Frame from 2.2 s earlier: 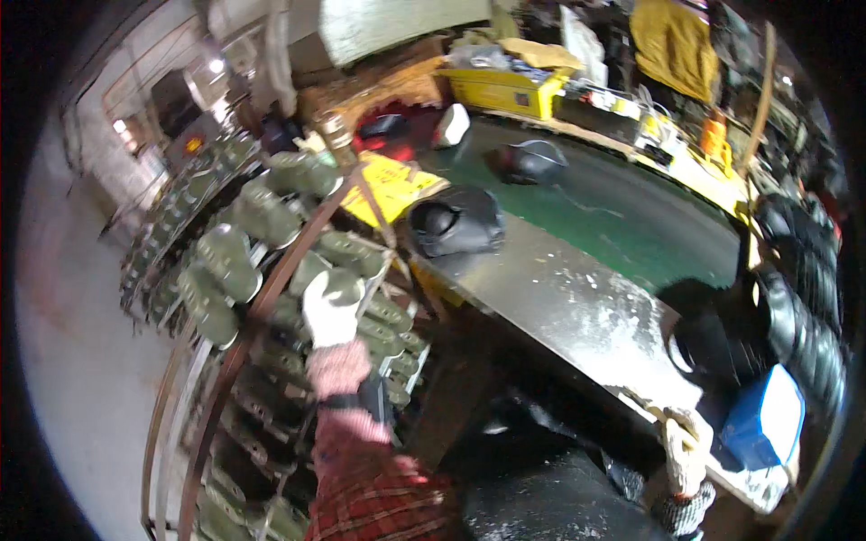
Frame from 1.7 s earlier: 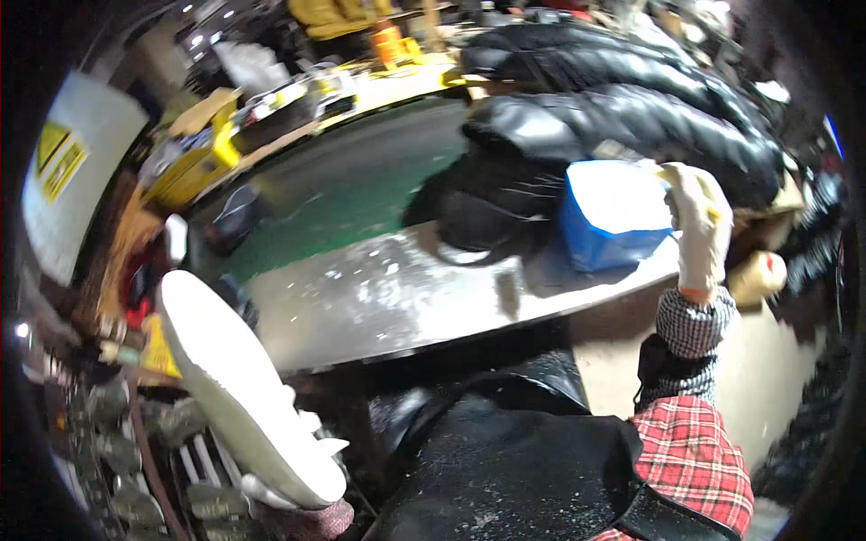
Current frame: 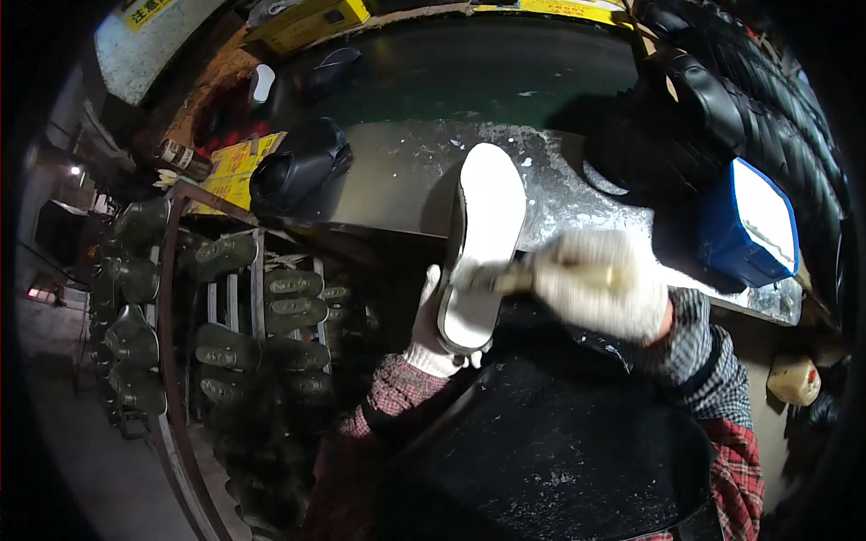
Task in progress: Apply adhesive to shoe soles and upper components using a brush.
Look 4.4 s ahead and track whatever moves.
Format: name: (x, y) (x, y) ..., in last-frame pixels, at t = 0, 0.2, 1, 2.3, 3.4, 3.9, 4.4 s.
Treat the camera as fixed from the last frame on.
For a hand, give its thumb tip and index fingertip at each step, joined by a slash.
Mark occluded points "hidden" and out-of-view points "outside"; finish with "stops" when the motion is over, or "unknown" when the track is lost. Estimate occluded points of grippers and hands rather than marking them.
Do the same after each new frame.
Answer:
wooden-handled glue brush: (528, 277) (566, 310) (522, 201) (803, 248) (753, 260) (587, 168) (473, 224)
green shoe last with white insole: (483, 243) (479, 247) (451, 217) (345, 60) stops
black leather shoe upper: (629, 162) (629, 162) (629, 162) (629, 162) (458, 175) (436, 200) (503, 172)
left hand: (422, 265)/(478, 254) (425, 265)/(484, 263) (403, 240)/(454, 231) (588, 183)/(590, 186) (447, 194)/(455, 182) (444, 232)/(448, 221) (512, 222)/(511, 221)
right hand: (541, 291)/(532, 285) (586, 332)/(572, 308) (528, 220)/(521, 210) (813, 249)/(811, 243) (772, 302)/(770, 280) (612, 181)/(601, 169) (483, 269)/(471, 217)

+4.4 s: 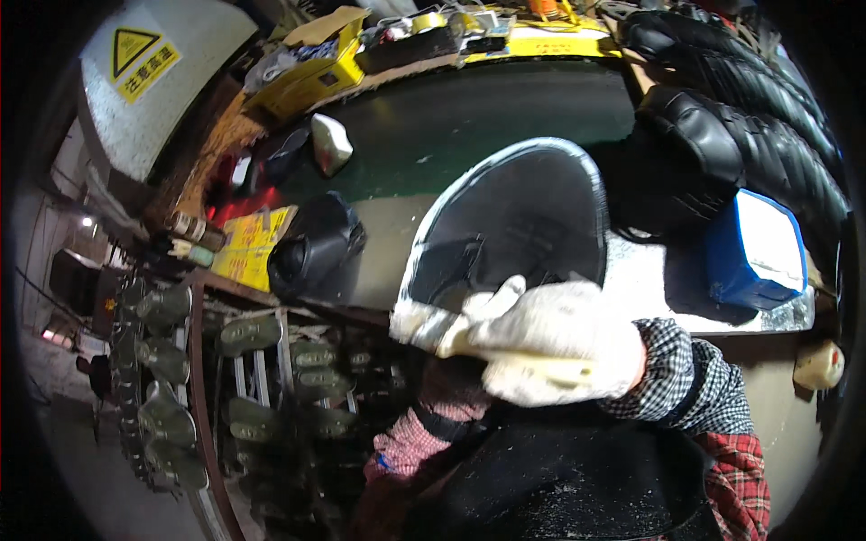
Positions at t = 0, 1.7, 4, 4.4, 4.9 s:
wooden-handled glue brush: (480, 344) (642, 267) (504, 97) (590, 70) outside
black leather shoe upper: (507, 250) (449, 176) (343, 137) stops
dark work glove with orange cuff: hidden hidden (567, 85) (571, 96) (523, 27)
left hand: (522, 297)/(521, 295) (484, 201)/(473, 182) (418, 311)/(387, 252) (423, 323)/(388, 264) (440, 300)/(399, 251)
right hand: (492, 384)/(478, 336) (664, 289)/(660, 272) (497, 142)/(496, 133) (576, 96)/(580, 99) (587, 6)/(588, 1)

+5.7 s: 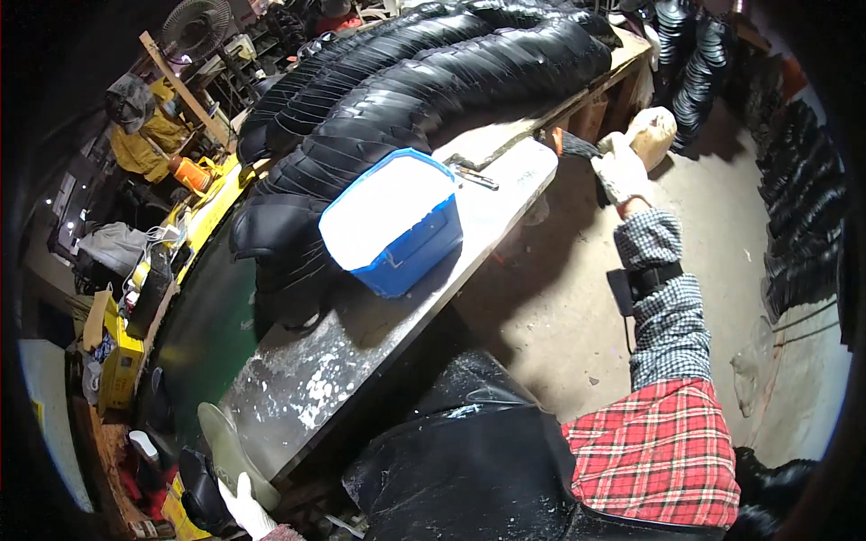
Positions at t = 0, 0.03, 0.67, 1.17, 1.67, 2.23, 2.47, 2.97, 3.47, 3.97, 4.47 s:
wooden-handled glue brush: (432, 108) (446, 107) (614, 119) hidden hidden hidden hidden hidden (568, 143) (555, 151) (563, 140)
green shoe last with white insole: (233, 453) (230, 455) (225, 453) (220, 454) (228, 436) (219, 457) (216, 453) (218, 460) (217, 460) (223, 463) (221, 451)
dark work glove with orange cuff: (575, 145) (565, 141) (583, 168) (555, 157) (578, 154) (545, 154) (549, 154) (548, 153) (541, 148) (540, 148) (554, 145)
left hand: (242, 476)/(223, 467) (239, 478)/(221, 470) (238, 481)/(224, 483) (237, 494)/(225, 497) (235, 496)/(226, 499) (234, 488)/(227, 490) (232, 484)/(225, 483) (230, 488)/(225, 489) (231, 488)/(225, 488) (231, 484)/(229, 486) (228, 471)/(223, 464)
right hand: (595, 158)/(602, 148) (586, 152)/(594, 142) (593, 139)/(592, 134) (552, 146)/(559, 140) (553, 155)/(556, 152) (546, 151)/(544, 151) (544, 158)/(543, 157) (551, 161)/(554, 156) (535, 144)/(548, 143) (554, 138)/(556, 137) (555, 126)/(561, 126)

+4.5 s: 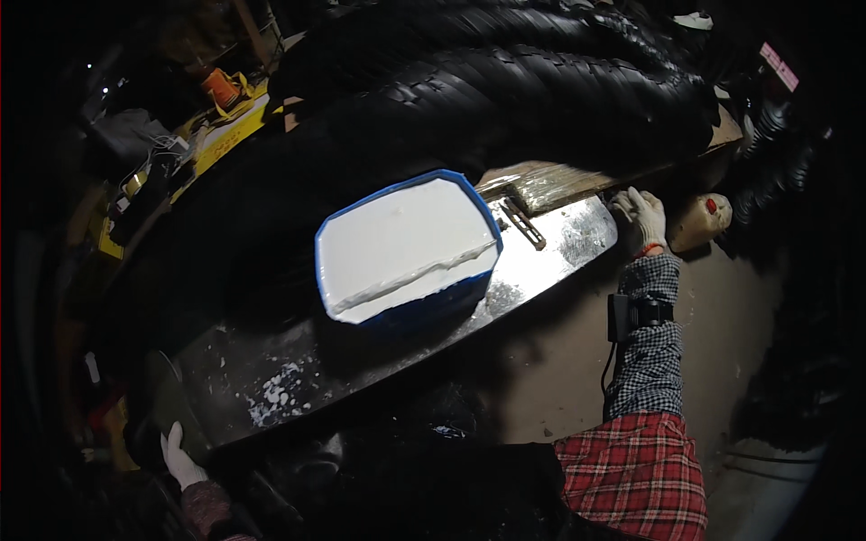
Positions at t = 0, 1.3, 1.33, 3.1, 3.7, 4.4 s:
wooden-handled glue brush: (628, 206) hidden hidden hidden (424, 236) (184, 397)
green shoe last with white insole: (172, 403) (173, 401) (172, 401) (204, 423) (226, 452) (254, 440)
left hand: (175, 427)/(171, 415) (182, 427)/(169, 427) (182, 429)/(169, 429) (196, 459)/(210, 437) (220, 479)/(259, 472) (243, 473)/(277, 449)
right hand: (627, 188)/(632, 189) (651, 206)/(662, 209) (649, 205)/(659, 207) (605, 232)/(598, 217) (424, 221)/(440, 218) (195, 416)/(190, 401)

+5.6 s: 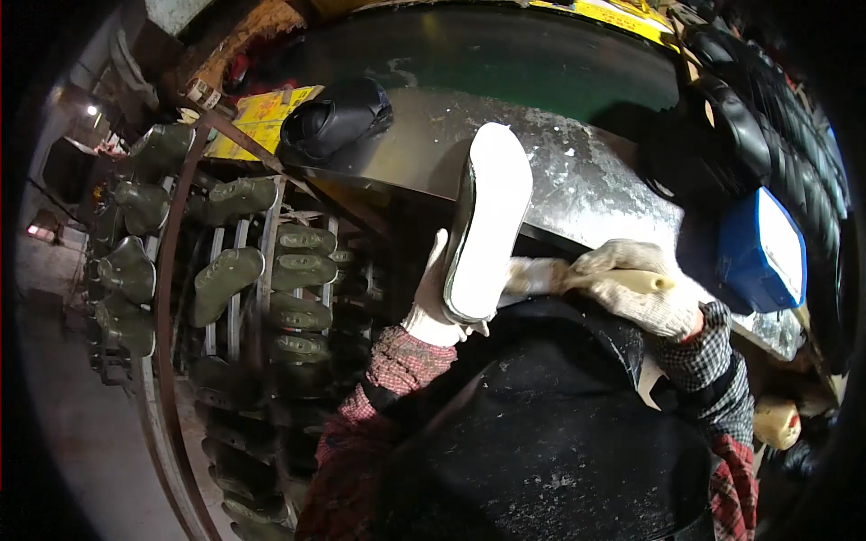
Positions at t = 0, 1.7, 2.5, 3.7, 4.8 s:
wooden-handled glue brush: (582, 279) (689, 213) (820, 267) (598, 192) (490, 274)
green shoe last with white insole: (484, 223) (356, 43) (308, 47) stops
black leather shoe upper: (337, 120) hidden (253, 111) (442, 191) (561, 137)
left hand: (442, 230)/(498, 236) (367, 22)/(369, 16) (321, 120)/(325, 86) (458, 207)/(457, 190) (524, 186)/(530, 179)
right hand: (592, 301)/(582, 280) (705, 243)/(708, 227) (820, 298)/(823, 276) (622, 188)/(616, 187) (517, 292)/(509, 268)

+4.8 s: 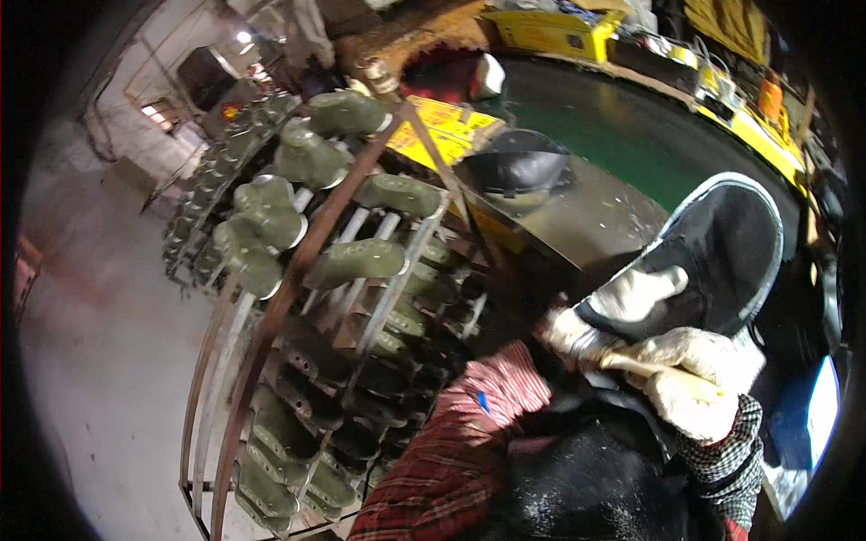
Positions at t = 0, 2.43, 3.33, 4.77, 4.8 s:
wooden-handled glue brush: (636, 365) (720, 382) hidden (670, 399) (661, 404)
black leather shoe upper: (697, 260) (569, 100) stops
green shoe last with white insole: (399, 193) (425, 225) (597, 315) (636, 313) (635, 315)
left hand: (655, 292)/(660, 286) (405, 246)/(429, 208) (582, 342)/(607, 375) (597, 319)/(638, 338) (594, 320)/(634, 336)
right hand: (651, 385)/(648, 365) (727, 393)/(728, 380) unknown

